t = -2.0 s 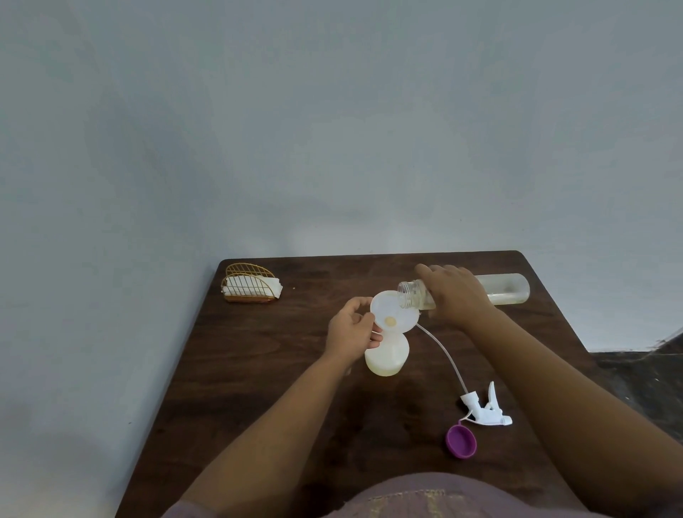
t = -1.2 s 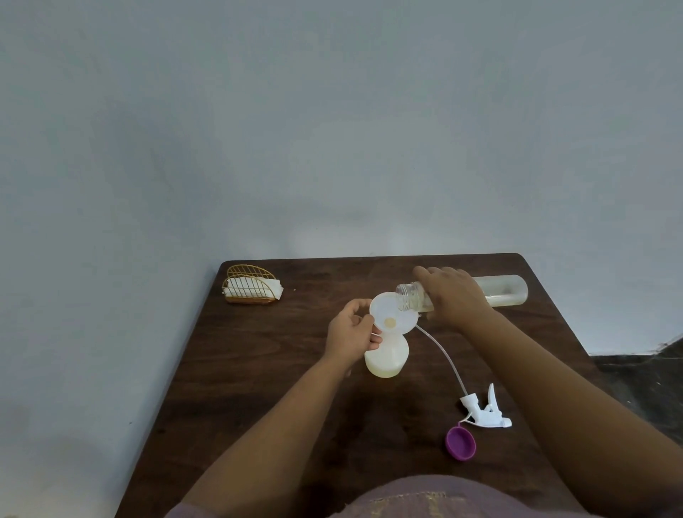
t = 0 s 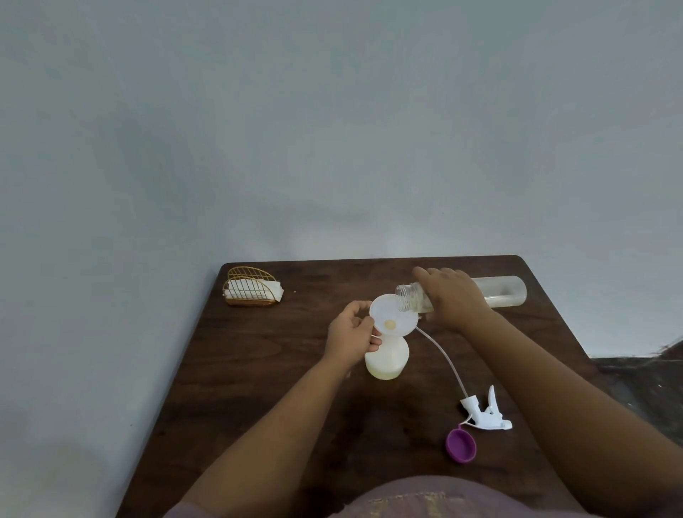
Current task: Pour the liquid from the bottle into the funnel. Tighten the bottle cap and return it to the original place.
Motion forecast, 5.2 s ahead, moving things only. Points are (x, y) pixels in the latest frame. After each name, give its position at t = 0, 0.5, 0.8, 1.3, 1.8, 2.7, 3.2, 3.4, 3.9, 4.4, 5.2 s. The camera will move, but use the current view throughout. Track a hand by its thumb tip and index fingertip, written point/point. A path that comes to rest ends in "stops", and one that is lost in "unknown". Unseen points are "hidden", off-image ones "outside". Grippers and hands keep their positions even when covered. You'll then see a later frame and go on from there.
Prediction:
clear cylindrical bottle: (461, 294) (461, 294) (462, 294) (461, 295) (461, 295) (460, 297) (439, 298) (451, 311) (461, 329) (425, 399) (366, 425)
left hand: (367, 319)/(371, 305) (369, 318)/(371, 304) (368, 318)/(371, 305) (370, 318)/(370, 305) (370, 319)/(371, 305) (370, 319)/(370, 305) (371, 320)/(371, 307) (371, 319)/(371, 307) (363, 328)/(358, 315) (400, 408)/(386, 381) (389, 436)/(360, 394)
right hand: (429, 311)/(420, 285) (429, 311)/(423, 286) (429, 312)/(422, 287) (429, 313)/(422, 287) (428, 314)/(421, 287) (426, 313)/(421, 289) (417, 316)/(426, 290) (422, 306)/(430, 279) (440, 321)/(454, 299) (396, 382)/(424, 358) (441, 456)/(443, 420)

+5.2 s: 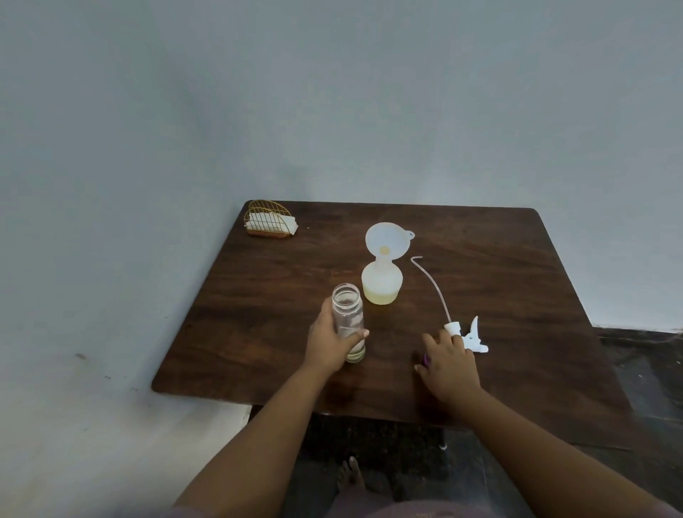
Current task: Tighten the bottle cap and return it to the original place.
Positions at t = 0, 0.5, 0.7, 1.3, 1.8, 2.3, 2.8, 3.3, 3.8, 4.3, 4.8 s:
purple bottle cap: (429, 360) (418, 343) (397, 311) (350, 304) (347, 306) (351, 309) (347, 307) stops
left hand: (368, 334)/(347, 299) (370, 343)/(351, 311) (371, 344)/(352, 311) (370, 340)/(349, 307) (367, 340)/(348, 309) (367, 340)/(354, 317) (366, 339)/(351, 312) (367, 340)/(352, 310) (368, 342)/(351, 310) (368, 341)/(353, 315) (363, 340)/(348, 311)
right hand: (415, 361)/(423, 335) (400, 346)/(419, 336) (393, 290)/(394, 298) (348, 322)/(337, 285) (345, 311)/(349, 299) (353, 318)/(337, 318) (343, 322)/(334, 306) (341, 310)/(353, 293) (356, 319)/(333, 295) (324, 304)/(352, 295) (338, 309)/(350, 292)

